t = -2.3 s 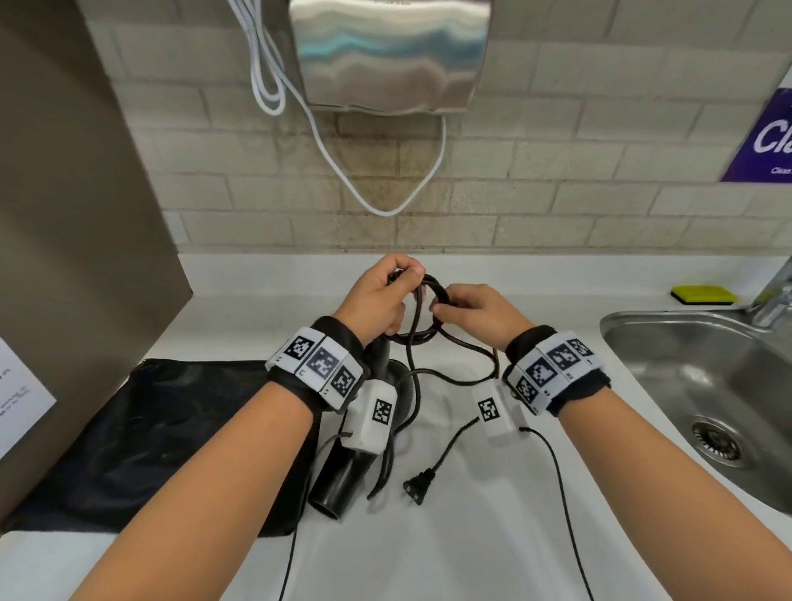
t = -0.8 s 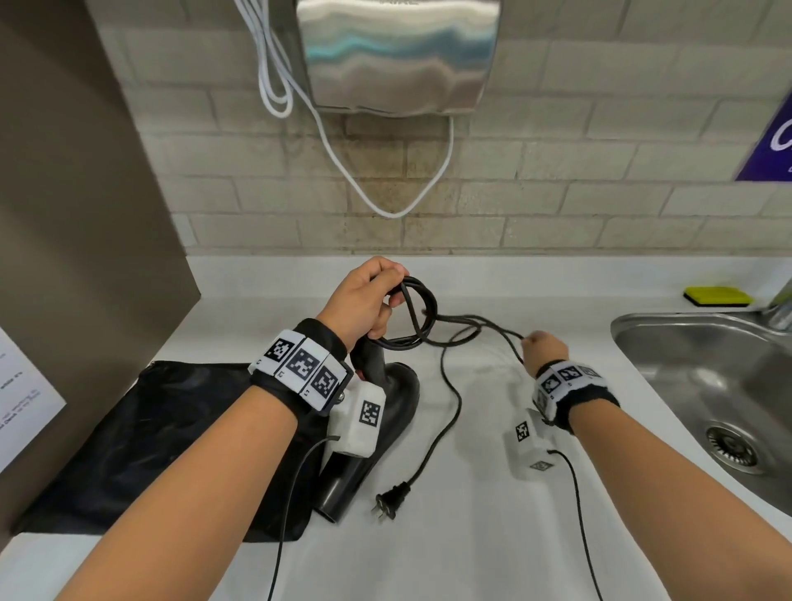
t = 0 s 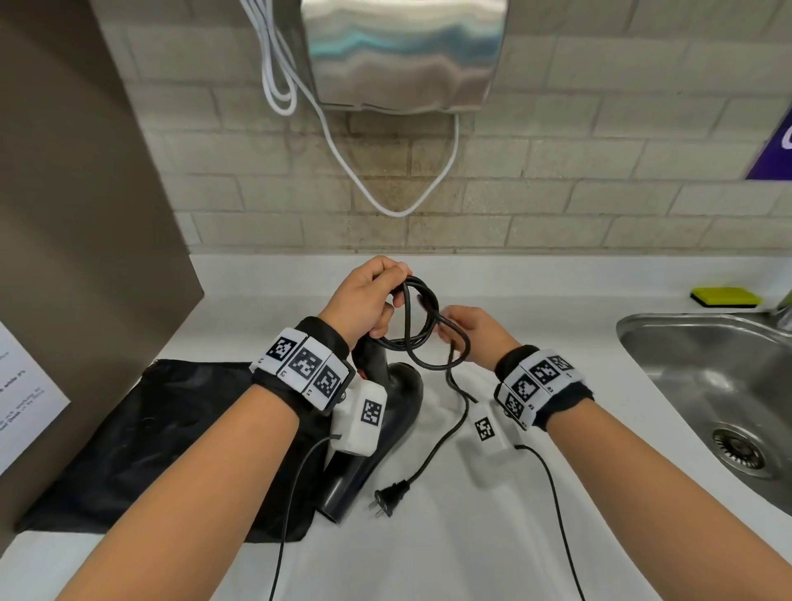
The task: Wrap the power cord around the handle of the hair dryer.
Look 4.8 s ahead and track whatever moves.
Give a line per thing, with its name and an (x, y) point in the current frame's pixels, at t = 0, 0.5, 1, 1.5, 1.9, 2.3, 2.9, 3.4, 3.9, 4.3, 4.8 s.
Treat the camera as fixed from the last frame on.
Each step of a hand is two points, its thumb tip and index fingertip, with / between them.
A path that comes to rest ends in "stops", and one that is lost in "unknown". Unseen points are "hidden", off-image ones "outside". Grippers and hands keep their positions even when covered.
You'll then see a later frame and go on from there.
black hair dryer: (385, 415) (388, 417) (390, 418) (391, 418) (390, 419) (391, 419) (387, 424) (390, 427) (394, 427) (398, 427) (390, 423)
black power cord: (424, 332) (435, 325) (433, 331) (447, 328) (440, 317) (433, 324) (429, 339) (433, 350) (449, 335) (453, 327) (431, 334)
left hand: (399, 267)/(406, 281) (400, 263)/(408, 284) (418, 273)/(420, 281) (437, 289)/(437, 284) (415, 267)/(429, 278) (415, 269)/(420, 280) (427, 275)/(423, 284) (437, 281)/(433, 292) (440, 277)/(436, 290) (445, 280)/(444, 290) (428, 277)/(426, 288)
right hand: (444, 323)/(439, 334) (515, 347)/(516, 351) (425, 363)/(411, 344) (463, 251)/(452, 265) (459, 285)/(450, 299) (444, 314)/(433, 318) (418, 422)/(413, 428) (445, 480)/(441, 473) (468, 359)/(472, 372) (472, 331)/(484, 338) (440, 316)/(440, 287)

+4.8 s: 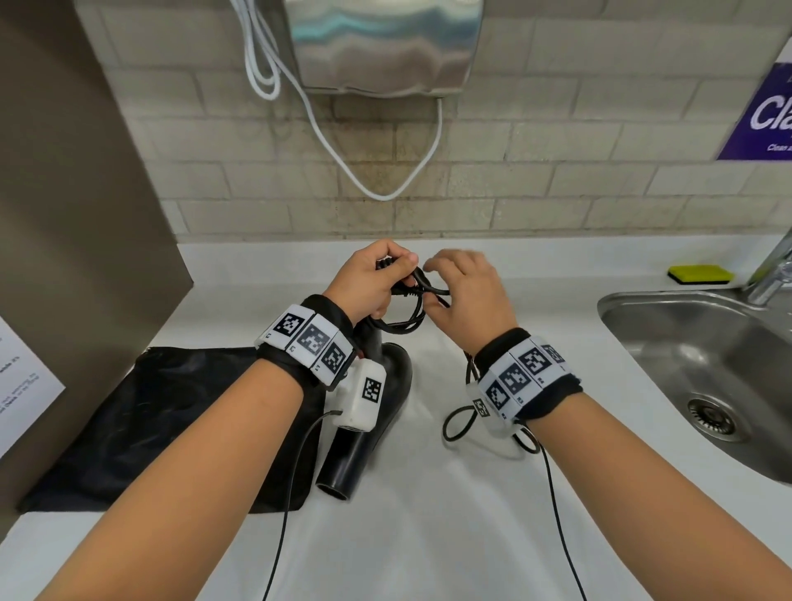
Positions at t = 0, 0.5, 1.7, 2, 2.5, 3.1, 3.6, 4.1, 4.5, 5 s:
black power cord: (418, 310) (419, 318) (414, 298) (407, 297) (415, 295) (426, 294) (419, 297) (422, 294) (422, 302) (416, 301)
left hand: (413, 254)/(412, 265) (409, 257)/(411, 262) (396, 246)/(400, 256) (377, 242)/(384, 259) (390, 239)/(396, 258) (412, 251)/(414, 267) (393, 245)/(395, 264) (401, 243)/(403, 260) (393, 239)/(402, 261) (389, 248)/(390, 265)
right hand: (426, 293)/(426, 265) (422, 297)/(405, 262) (415, 307)/(398, 302) (488, 300)/(479, 306) (492, 335)/(486, 325) (436, 281)/(435, 290) (510, 349)/(512, 356) (417, 313)/(412, 317) (467, 345)/(464, 347) (496, 345)/(490, 337)

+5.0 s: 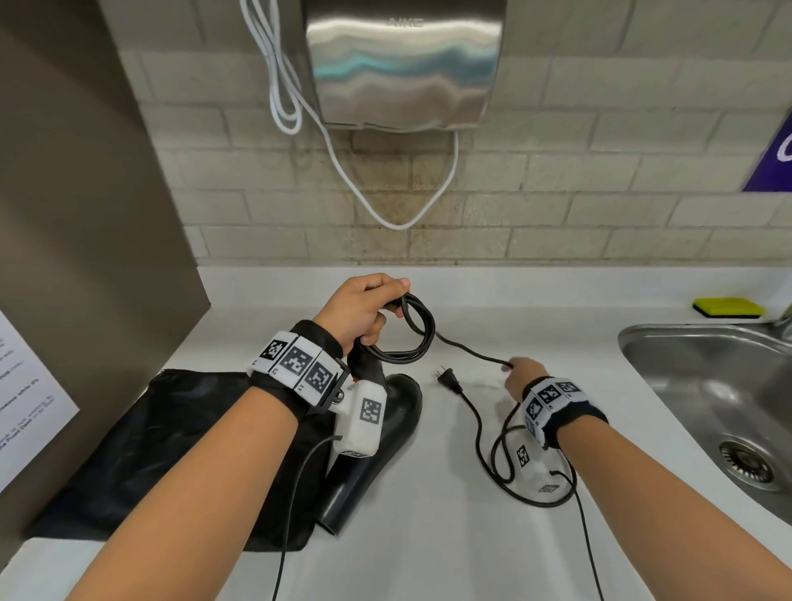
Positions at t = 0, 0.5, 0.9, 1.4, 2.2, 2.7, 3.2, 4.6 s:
black power cord: (428, 332) (431, 333) (431, 333) (431, 331) (416, 334) (416, 325) (419, 327) (429, 350)
left hand: (402, 281)/(402, 298) (411, 287)/(410, 294) (418, 294)/(421, 287) (411, 283)/(423, 288) (405, 288)/(404, 291) (396, 272)/(397, 275) (406, 275)/(407, 278) (438, 294)/(441, 293)
right hand: (510, 379)/(504, 369) (434, 328)/(427, 330) (446, 257)/(440, 262) (438, 273)/(432, 277) (437, 332)/(435, 342) (495, 371)/(476, 369) (469, 406)/(473, 395) (430, 312)/(424, 294)

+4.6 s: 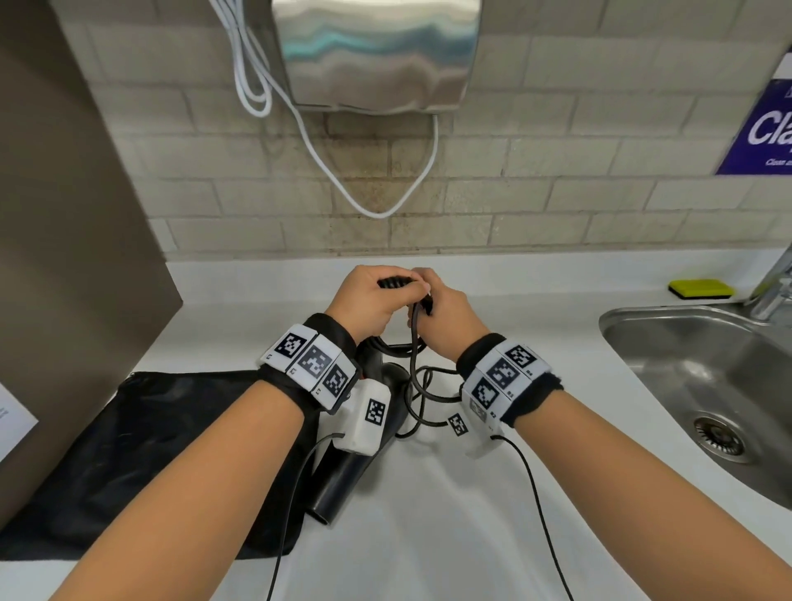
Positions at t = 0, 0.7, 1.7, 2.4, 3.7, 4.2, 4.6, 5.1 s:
black power cord: (415, 342) (417, 338) (407, 332) (397, 329) (404, 314) (424, 312) (410, 314) (402, 320)
left hand: (422, 285)/(425, 283) (399, 279)/(402, 283) (396, 275)/(400, 281) (381, 270)/(389, 274) (379, 264)/(385, 273) (410, 268)/(415, 275) (388, 265)/(393, 276) (375, 265)/(381, 281)
right hand: (414, 303)/(407, 285) (527, 367)/(526, 376) (483, 329)/(475, 331) (396, 363)/(379, 349) (406, 346)/(390, 314) (398, 311)/(395, 315) (426, 324)/(430, 347) (467, 334)/(472, 346)

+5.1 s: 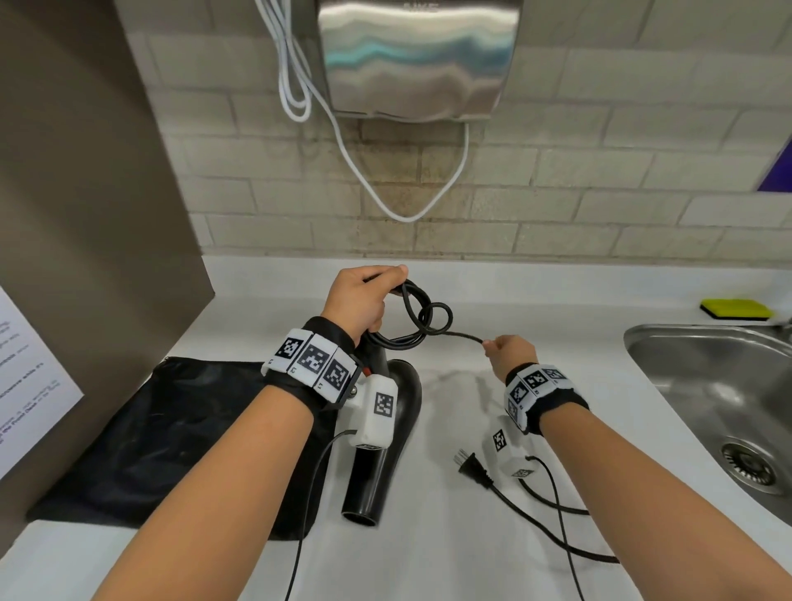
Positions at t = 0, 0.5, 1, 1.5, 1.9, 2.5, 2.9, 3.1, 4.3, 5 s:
black power cord: (423, 322) (417, 319) (423, 331) (436, 324) (432, 328) (444, 323) (453, 322) (441, 314) (480, 318) (448, 313)
left hand: (401, 267)/(406, 282) (401, 260)/(407, 275) (433, 276)/(439, 286) (409, 269)/(415, 278) (413, 276)/(414, 281) (431, 291)/(440, 284) (445, 296)/(453, 283) (427, 282)/(430, 274) (471, 304)/(478, 290) (436, 280)/(441, 275)
right hand: (487, 340)/(491, 352) (428, 295)/(434, 326) (435, 302)/(429, 277) (466, 294)/(471, 317) (471, 346)/(419, 320) (463, 263)/(465, 266) (461, 256)/(461, 264) (471, 294)/(468, 279) (477, 249)/(481, 237) (453, 323)/(448, 338)

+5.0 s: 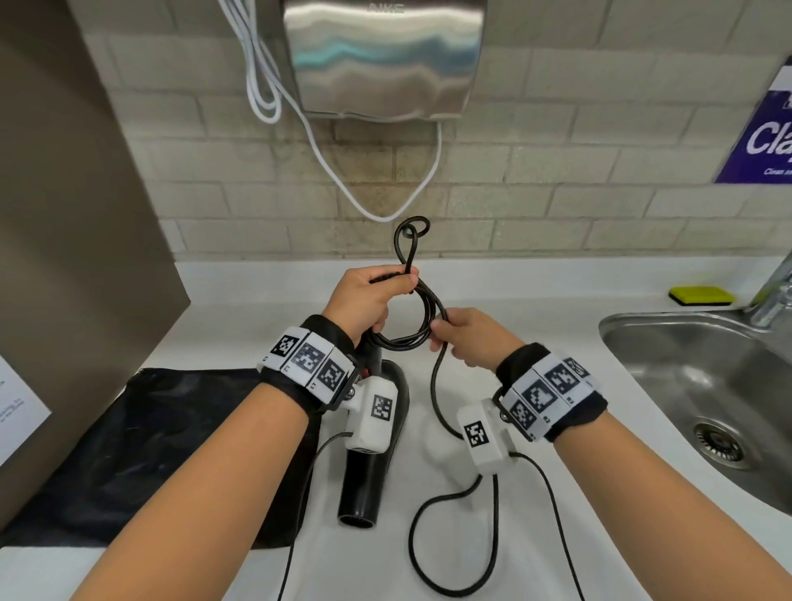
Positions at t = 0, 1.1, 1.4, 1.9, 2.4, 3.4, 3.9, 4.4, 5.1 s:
black power cord: (427, 310) (418, 310) (407, 308) (398, 323) (393, 328) (410, 326) (420, 311) (445, 316) (405, 311)
left hand: (413, 278)/(418, 273) (402, 279)/(407, 269) (384, 266)/(388, 268) (381, 274)/(387, 282) (386, 270)/(390, 275) (401, 269)/(402, 283) (408, 269)/(407, 281) (431, 273)/(427, 278) (374, 267)/(377, 271)
right hand: (432, 320)/(428, 335) (461, 286)/(459, 254) (458, 308)/(466, 329) (423, 330)/(426, 277) (396, 310)/(385, 315) (468, 421)/(479, 428) (417, 334)/(430, 323) (422, 310)/(418, 281) (473, 355)/(467, 364)

